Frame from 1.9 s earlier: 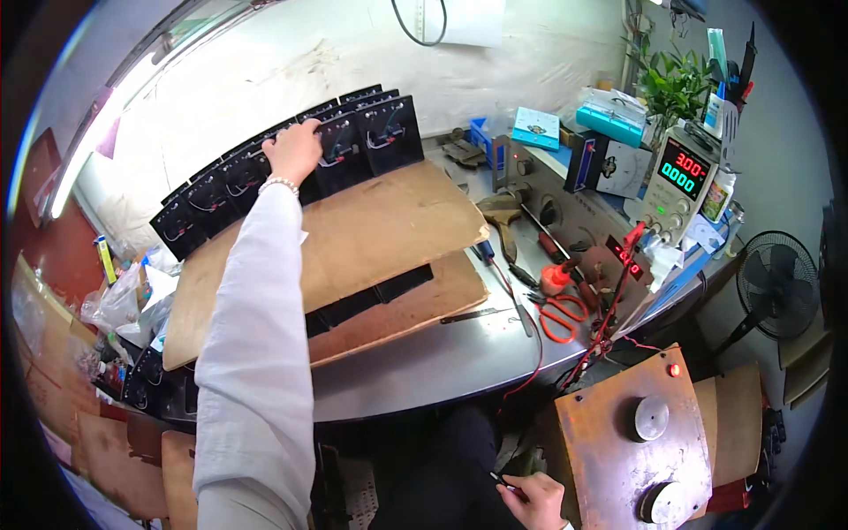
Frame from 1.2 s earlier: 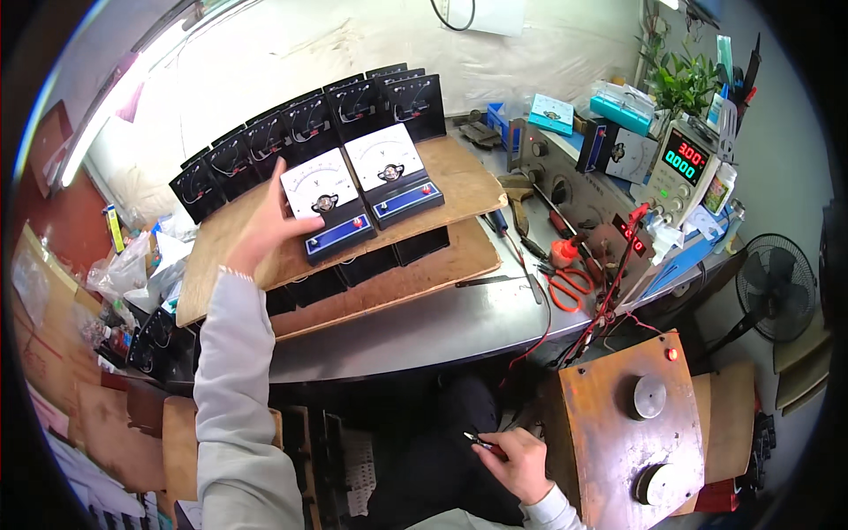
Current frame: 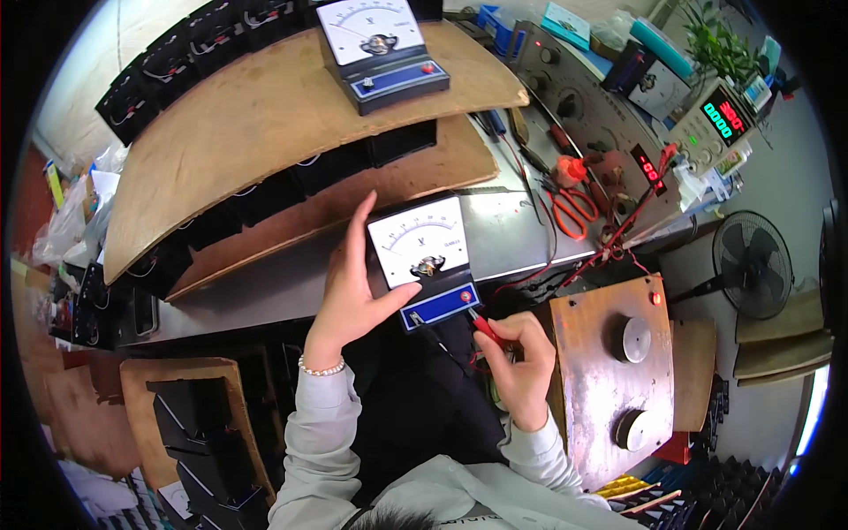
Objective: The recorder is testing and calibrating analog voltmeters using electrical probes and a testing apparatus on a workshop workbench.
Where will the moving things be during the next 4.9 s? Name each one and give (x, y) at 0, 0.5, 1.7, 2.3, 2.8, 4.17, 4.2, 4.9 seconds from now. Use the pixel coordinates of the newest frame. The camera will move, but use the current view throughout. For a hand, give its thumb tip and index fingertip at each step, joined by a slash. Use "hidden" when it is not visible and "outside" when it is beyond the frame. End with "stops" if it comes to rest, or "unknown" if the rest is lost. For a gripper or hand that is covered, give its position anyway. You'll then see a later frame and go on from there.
analog voltmeter with white dial and black case: (424, 262) (426, 262) (649, 426) (653, 419) (655, 415) (434, 272) (429, 269) (438, 266)
left hand: (415, 287)/(372, 195) (422, 291)/(376, 194) (507, 412)/(531, 381) (491, 427)/(510, 395) (470, 422)/(491, 387) (445, 318)/(376, 250) (443, 310)/(371, 240) (432, 297)/(391, 186)
right hand: (478, 334)/(494, 327) (480, 319)/(494, 318) (623, 423)/(660, 446) (626, 411)/(663, 439) (628, 410)/(669, 434) (441, 330)/(505, 251) (437, 325)/(495, 244) (471, 330)/(490, 301)

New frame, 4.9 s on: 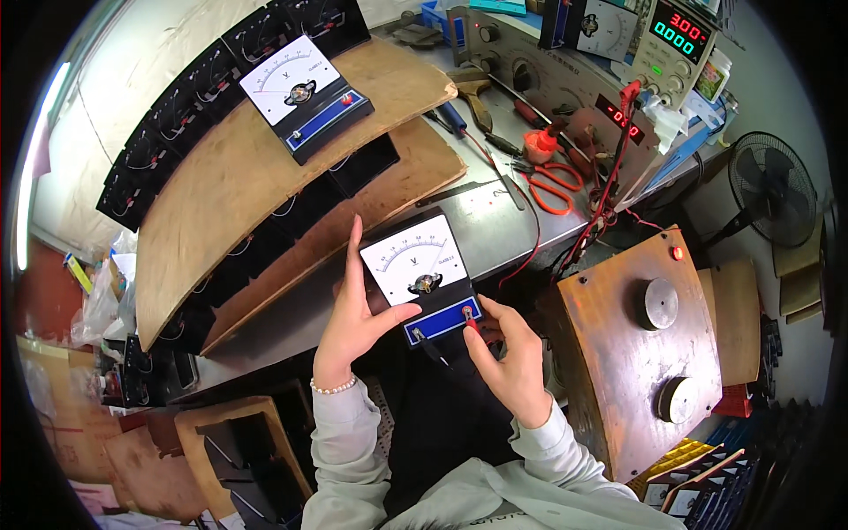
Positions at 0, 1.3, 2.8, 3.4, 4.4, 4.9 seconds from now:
analog voltmeter with white dial and black case: (419, 278) (437, 276) (438, 292) (448, 298) (427, 169) (414, 7)
red alligator clip test lead: (472, 326) (508, 349) (505, 366) (502, 387) (527, 311) (579, 262)
black alligator clip test lead: (431, 350) (455, 373) (445, 389) (440, 396) (437, 336) (457, 314)
left hand: (420, 309)/(356, 215) (439, 310)/(452, 263) (432, 324)/(402, 275) (440, 329)/(395, 244) (405, 228)/(373, 114) (387, 113)/outside
right hand: (466, 332)/(481, 300) (509, 304)/(500, 318) (512, 323)/(504, 337) (510, 349)/(516, 354) (539, 275)/(528, 249) (613, 210)/(583, 150)

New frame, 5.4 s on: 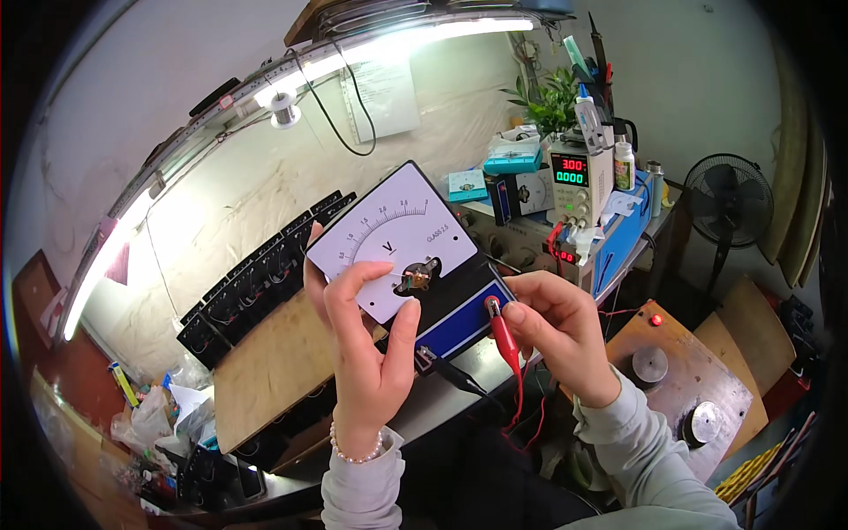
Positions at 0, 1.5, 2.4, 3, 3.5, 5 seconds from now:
analog voltmeter with white dial and black case: (408, 265) (486, 393) (468, 386) (446, 441) (449, 442) (454, 442)
red alligator clip test lead: (504, 335) (450, 445) (494, 446) (510, 433) (513, 436) (517, 443)
black alligator clip test lead: (453, 374) (415, 434) (469, 455) hidden hidden hidden
left hand: (403, 307)/(374, 261) (462, 402)/(468, 361) (468, 411)/(406, 354) unknown
right hand: (504, 310)/(494, 291) (486, 462)/(510, 450) (485, 447)/(512, 421) (495, 482)/(479, 470) (497, 479)/(478, 467) (495, 486)/(477, 470)

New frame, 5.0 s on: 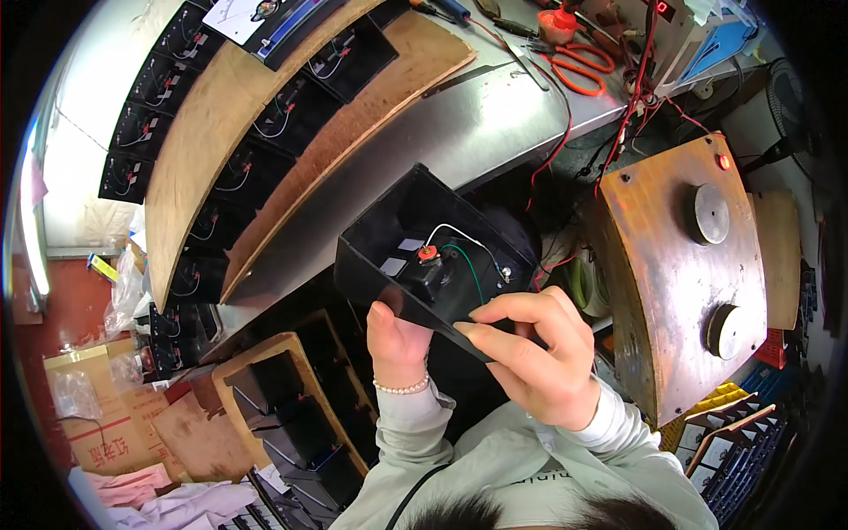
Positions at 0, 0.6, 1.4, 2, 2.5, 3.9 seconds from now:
analog voltmeter with white dial and black case: (435, 258) (397, 233) (388, 251) (397, 249) (392, 251) (386, 253)
red alligator clip test lead: (538, 278) (490, 260) (486, 284) hidden hidden hidden
thin dark metal blade tool: (453, 81) (453, 81) (449, 151) (434, 289) (415, 263) (428, 253)
left hand: (366, 313)/(401, 238) (356, 282)/(346, 224) (346, 311)/(355, 246) (353, 312)/(358, 245) (350, 314)/(365, 247) (356, 319)/(362, 292)
right hand: (492, 346)/(468, 328) (477, 101)/(485, 74) (491, 171)/(488, 122) (449, 288)/(447, 265) (415, 265)/(412, 251) (421, 259)/(417, 244)

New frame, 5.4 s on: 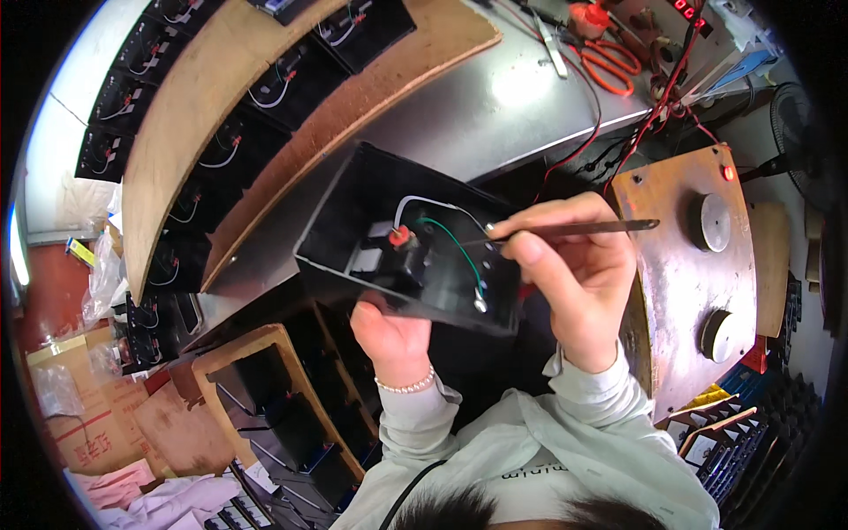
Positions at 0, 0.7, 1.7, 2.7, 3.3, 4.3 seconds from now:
analog voltmeter with white dial and black case: (408, 238) (512, 242) (504, 245) (496, 241) (498, 248) (497, 258)
thin dark metal blade tool: (563, 231) (698, 279) (692, 295) (637, 280) (686, 249) (683, 258)
left hand: (346, 329)/(366, 241) (431, 315)/(475, 222) (452, 291)/(479, 214) (438, 305)/(466, 223) (424, 309)/(455, 222) (399, 293)/(460, 226)
right hand: (518, 246)/(525, 219) (635, 274)/(645, 257) (596, 275)/(619, 259) (554, 268)/(573, 259) (617, 250)/(629, 227) (633, 258)/(632, 243)

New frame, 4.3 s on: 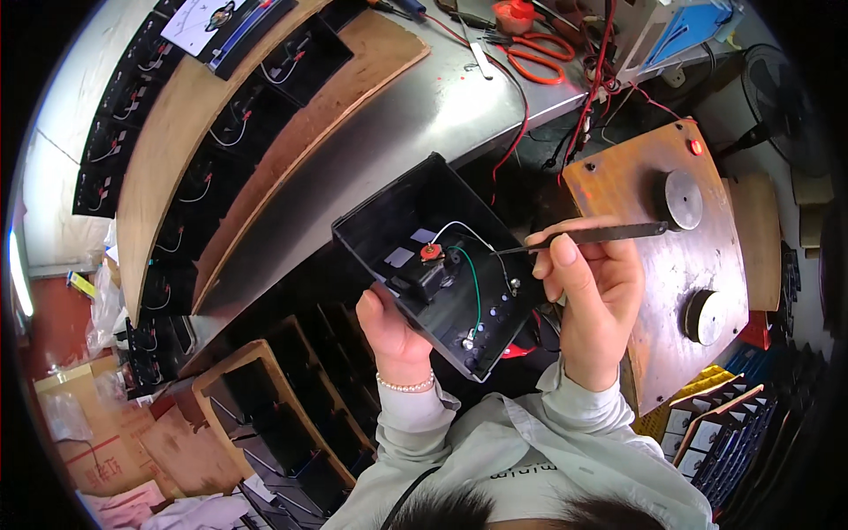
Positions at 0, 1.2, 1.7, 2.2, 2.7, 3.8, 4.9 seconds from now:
analog voltmeter with white dial and black case: (437, 262) (310, 218) (341, 195) (349, 189) (352, 191) (348, 189) (344, 183)
red alligator clip test lead: (514, 351) (351, 279) (415, 231) (436, 228) (469, 244) (438, 229) (470, 247)
black alligator clip test lead: hidden hidden (380, 268) (380, 268) (384, 268) (382, 267) (382, 295)
thin dark metal blade tool: (583, 236) (390, 72) stops
left hand: (346, 302)/(401, 236) (333, 184)/(262, 161) (354, 223)/(263, 172) (358, 221)/(279, 160) (371, 212)/(290, 164) (355, 218)/(267, 164) (340, 221)/(256, 146)
right hand: (555, 245)/(557, 230) (442, 124)/(451, 90) (415, 257)/(431, 234) (433, 236)/(444, 228) (458, 255)/(469, 239) (429, 235)/(446, 226) (471, 206)/(452, 232)

